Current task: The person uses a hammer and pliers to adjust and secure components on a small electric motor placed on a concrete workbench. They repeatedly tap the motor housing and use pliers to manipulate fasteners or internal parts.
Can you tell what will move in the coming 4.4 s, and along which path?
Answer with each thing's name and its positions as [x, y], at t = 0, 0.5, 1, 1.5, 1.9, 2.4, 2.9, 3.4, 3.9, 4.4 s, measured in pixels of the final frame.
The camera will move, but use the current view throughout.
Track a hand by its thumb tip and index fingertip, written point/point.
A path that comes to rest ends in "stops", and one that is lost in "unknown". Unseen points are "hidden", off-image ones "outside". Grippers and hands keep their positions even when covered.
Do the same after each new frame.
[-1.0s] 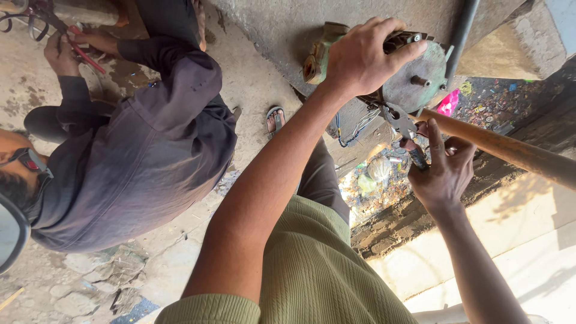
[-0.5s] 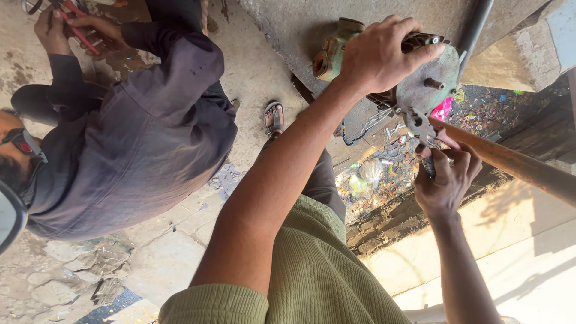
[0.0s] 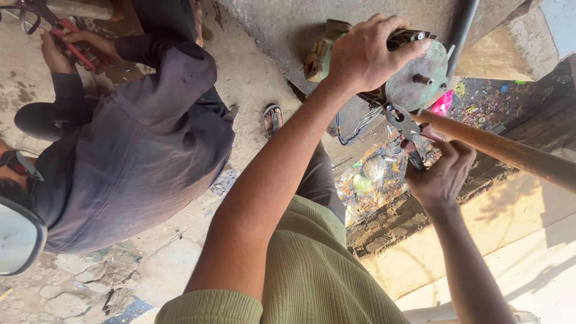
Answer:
metal combination pliers: [409, 131] [387, 140] [414, 124] [393, 140] [416, 127] [410, 131] [420, 125] stops
left hand: [424, 50]/[400, 23] [422, 49]/[399, 27] [424, 47]/[400, 25] [425, 48]/[399, 29] [424, 48]/[399, 35] [434, 43]/[411, 22] [435, 43]/[410, 23] [440, 41]/[410, 23] [436, 43]/[406, 25] [439, 43]/[408, 16]
right hand: [419, 151]/[433, 140] [378, 159]/[395, 160] [434, 147]/[442, 122] [387, 157]/[404, 156] [431, 144]/[444, 121] [417, 149]/[428, 138] [429, 148]/[443, 125] [427, 151]/[441, 129] [423, 149]/[441, 128] [418, 150]/[437, 131]

